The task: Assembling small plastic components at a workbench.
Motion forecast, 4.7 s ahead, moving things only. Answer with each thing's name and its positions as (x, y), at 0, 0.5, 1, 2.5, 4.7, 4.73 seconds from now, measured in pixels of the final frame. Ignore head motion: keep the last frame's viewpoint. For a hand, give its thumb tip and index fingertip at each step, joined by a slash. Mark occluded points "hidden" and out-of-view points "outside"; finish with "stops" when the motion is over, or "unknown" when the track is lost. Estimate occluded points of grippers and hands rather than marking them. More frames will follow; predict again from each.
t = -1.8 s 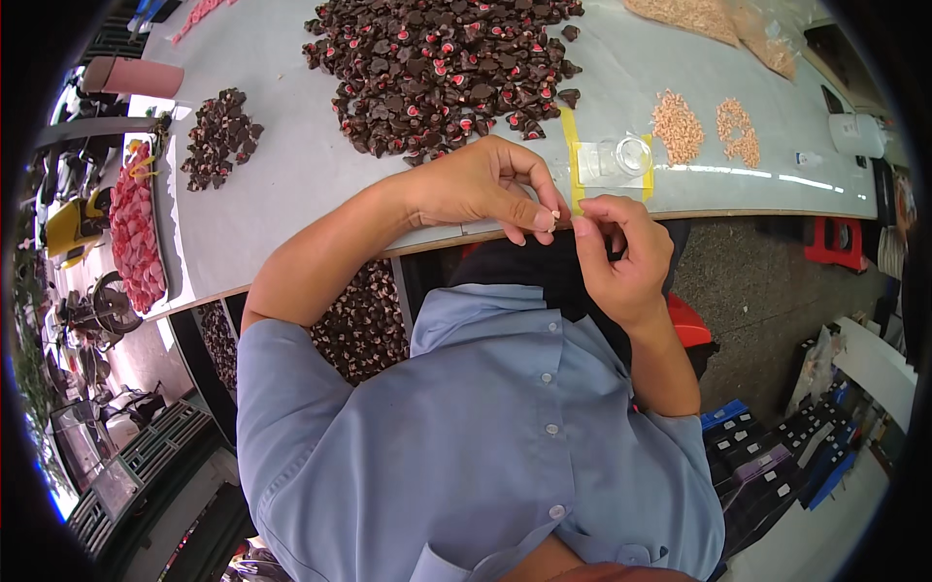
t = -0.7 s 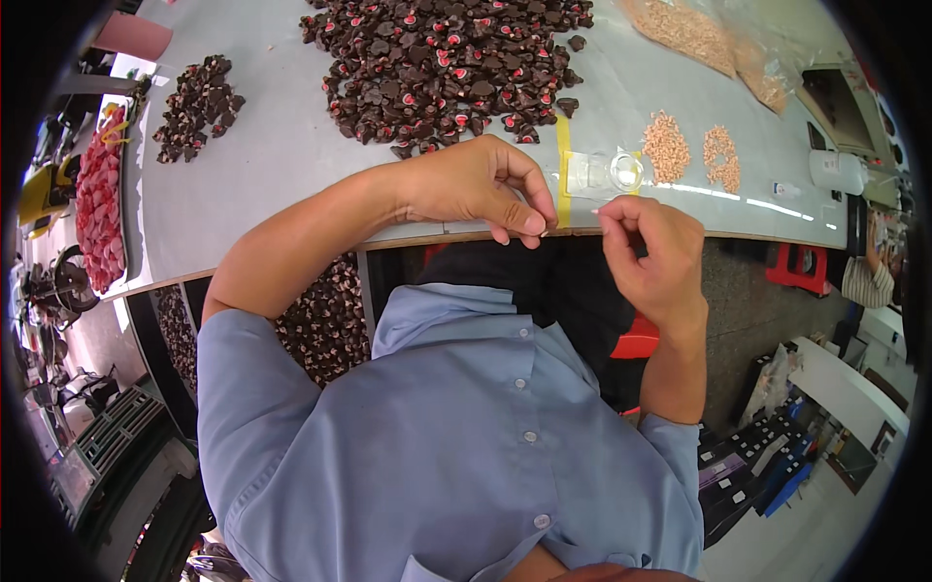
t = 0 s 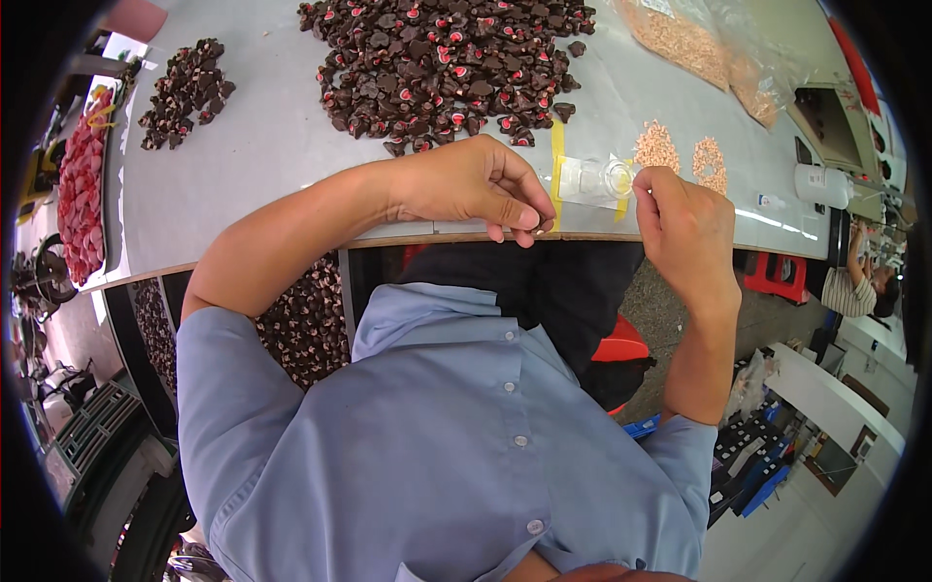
tiny beige plastic part: (579, 213) (573, 211) (543, 212) hidden hidden hidden
left hand: (538, 224)/(546, 220) (537, 207)/(547, 206) (537, 213)/(544, 209) (243, 64)/(230, 37) (516, 217)/(526, 207) (519, 217)/(528, 208)
right hand: (643, 188)/(649, 188) (591, 212)/(594, 209) (561, 212)/(563, 211) (711, 225)/(713, 234) (650, 196)/(654, 196) (652, 199)/(657, 198)

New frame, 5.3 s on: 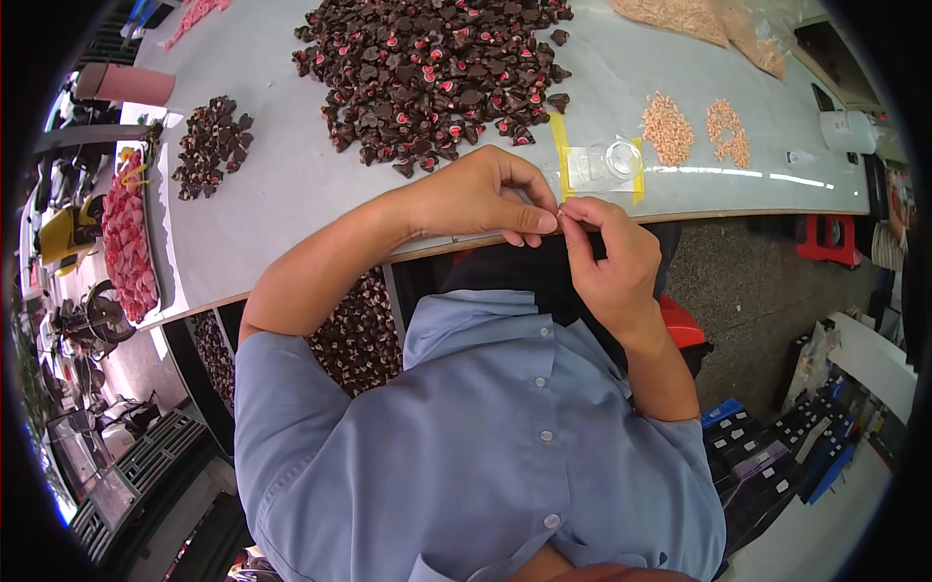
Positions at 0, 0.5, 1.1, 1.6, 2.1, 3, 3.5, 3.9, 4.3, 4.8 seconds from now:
dark brown plastic figure piece: hidden hidden hidden hidden (553, 206) (556, 192) (550, 186) (542, 196) stops
tiny beige plastic part: (561, 208) (555, 220) (554, 227) (629, 190) (607, 192) (567, 197) (556, 190) (544, 199) stops
left hand: (555, 222)/(553, 219) (552, 227)/(550, 220) (554, 233)/(548, 230) (556, 231)/(554, 225) (549, 218)/(565, 205) (551, 195)/(563, 185) (549, 193)/(559, 182) (541, 199)/(550, 188) stops
right hand: (566, 218)/(574, 204) (572, 224)/(576, 217) (570, 228)/(571, 223) (644, 188)/(645, 188) (654, 165)/(659, 165) (587, 196)/(588, 196) (573, 201)/(572, 200) (745, 169)/(746, 167) (721, 159)/(727, 163) (724, 165)/(725, 165)

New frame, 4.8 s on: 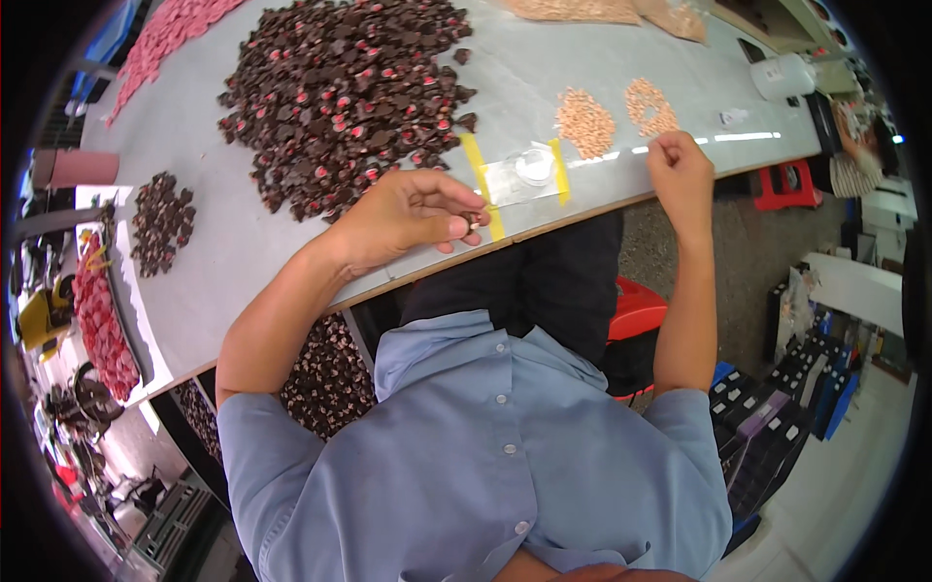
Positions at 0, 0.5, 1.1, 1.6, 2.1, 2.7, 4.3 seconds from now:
dark brown plastic figure piece: (470, 223) (478, 251) (480, 248) (487, 236) (489, 229) (487, 226) hidden
left hand: (469, 222)/(477, 207) (483, 237)/(482, 239) (486, 236)/(486, 239) (485, 240)/(495, 228) (483, 224)/(497, 220) (481, 222)/(494, 216) (208, 174)/(183, 155)
right hand: (656, 143)/(657, 143) (494, 234)/(498, 229) (517, 231)/(519, 226) (571, 161)/(577, 162) (572, 164)/(577, 165) (508, 217)/(507, 214) (666, 154)/(670, 154)

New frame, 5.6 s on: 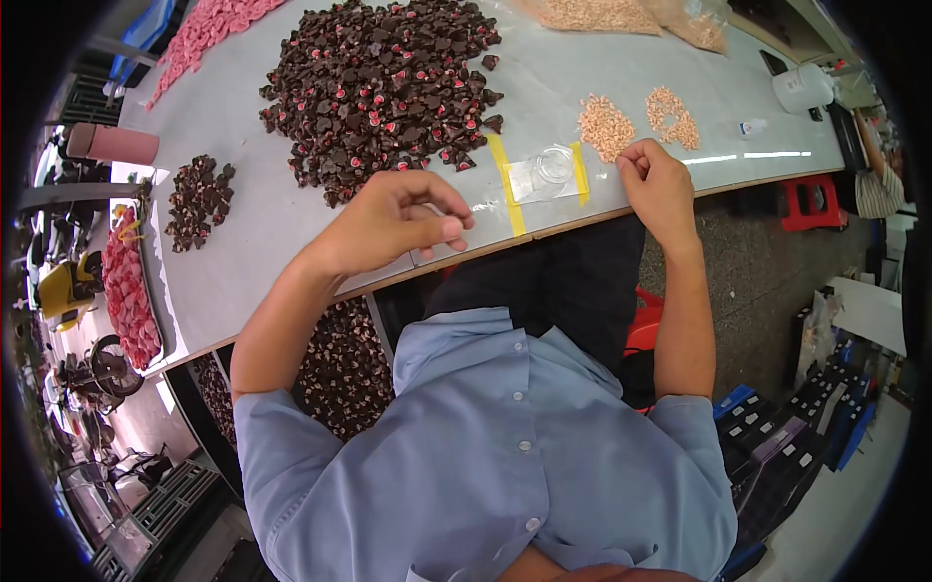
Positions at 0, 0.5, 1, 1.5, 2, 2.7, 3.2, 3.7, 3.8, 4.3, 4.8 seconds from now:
dark brown plastic figure piece: hidden hidden hidden hidden hidden (504, 221) (485, 217) (506, 207) (505, 210) (501, 221) (499, 219)
tiny beige plastic part: hidden hidden (505, 224) (506, 235) (545, 209) hidden hidden (535, 210) (523, 217) (506, 221) (503, 221)
left hand: (456, 223)/(458, 207) (494, 228)/(501, 228) (502, 231)/(503, 232) (504, 241)/(501, 243) (506, 235)/(510, 232) (503, 228)/(512, 216) (483, 219)/(491, 207) (499, 211)/(506, 201) (500, 212)/(509, 202) (498, 223)/(507, 214) (496, 221)/(506, 209)
right hand: (624, 160)/(630, 158) (551, 217)/(559, 213) (514, 227)/(517, 220) (521, 236)/(520, 229) (561, 208)/(559, 204) (590, 162)/(592, 161) (587, 180)/(594, 176) (554, 211)/(557, 207) (543, 218)/(546, 214) (526, 220)/(527, 215) (536, 213)/(540, 203)

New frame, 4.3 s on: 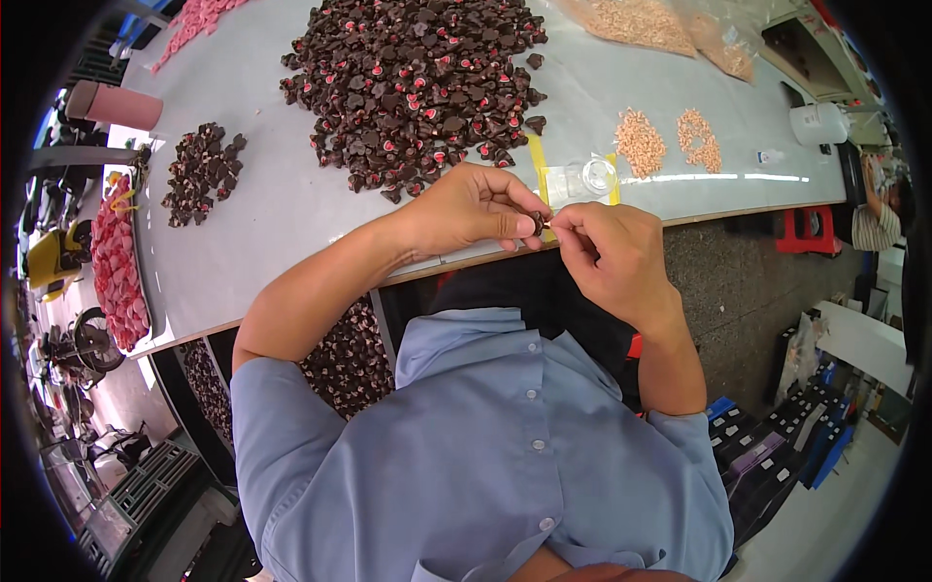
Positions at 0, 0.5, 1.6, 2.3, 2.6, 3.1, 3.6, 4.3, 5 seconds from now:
dark brown plastic figure piece: (536, 223) (534, 220) (524, 227) (539, 241) (538, 240) (535, 256) (541, 248) (548, 237) (544, 224)
tiny beige plastic part: (546, 224) (538, 223) (528, 231) hidden hidden hidden hidden hidden hidden
tiny beige plastic part: hidden hidden hidden (544, 221) (543, 226) (540, 243) (617, 189) (587, 202) (555, 217)
left hand: (534, 225)/(541, 216) (531, 223)/(540, 211) (522, 228)/(530, 215) (537, 228)/(538, 231) (541, 230)/(540, 232) (538, 247)/(536, 251) (545, 246)/(543, 247) (544, 228)/(556, 231) (541, 215)/(550, 216)
right hand: (565, 226)/(569, 221) (577, 220)/(583, 211) (693, 160)/(698, 163) (553, 225)/(554, 211) (570, 230)/(573, 215) (554, 247)/(555, 239) (631, 188)/(633, 185) (638, 175)/(638, 171) (578, 216)/(579, 213)

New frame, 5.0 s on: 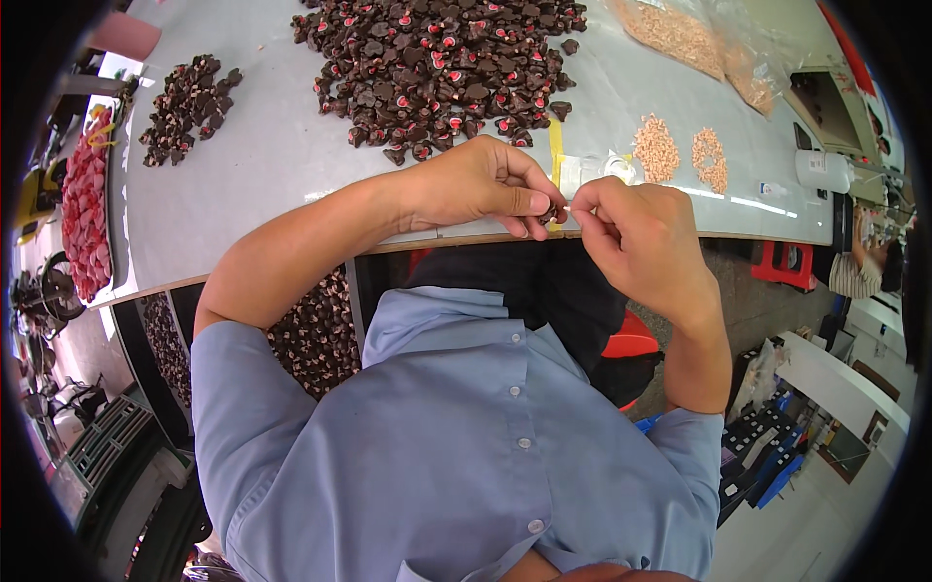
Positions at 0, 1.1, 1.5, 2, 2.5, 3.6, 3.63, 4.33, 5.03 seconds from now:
dark brown plastic figure piece: (550, 212) (535, 220) (524, 164) hidden hidden hidden hidden hidden hidden
dark brown plastic figure piece: hidden hidden hidden hidden hidden (493, 198) (493, 198) (512, 216) (531, 233)
tiny beige plastic part: (566, 208) (540, 215) hidden hidden hidden hidden hidden hidden hidden
left hand: (550, 203)/(556, 205) (536, 211)/(543, 215) (518, 157)/(530, 137) (255, 87)/(248, 60) (296, 105)/(294, 99) (481, 187)/(492, 177) (495, 189)/(505, 180) (541, 236)/(539, 238) (538, 224)/(532, 226)
right hand: (590, 211)/(593, 208) (599, 190)/(622, 187) (737, 214)/(738, 218) (741, 210)/(740, 217) (728, 209)/(728, 212) (654, 186)/(661, 185) (654, 186)/(661, 186) (562, 224)/(566, 215) (565, 233)/(570, 219)

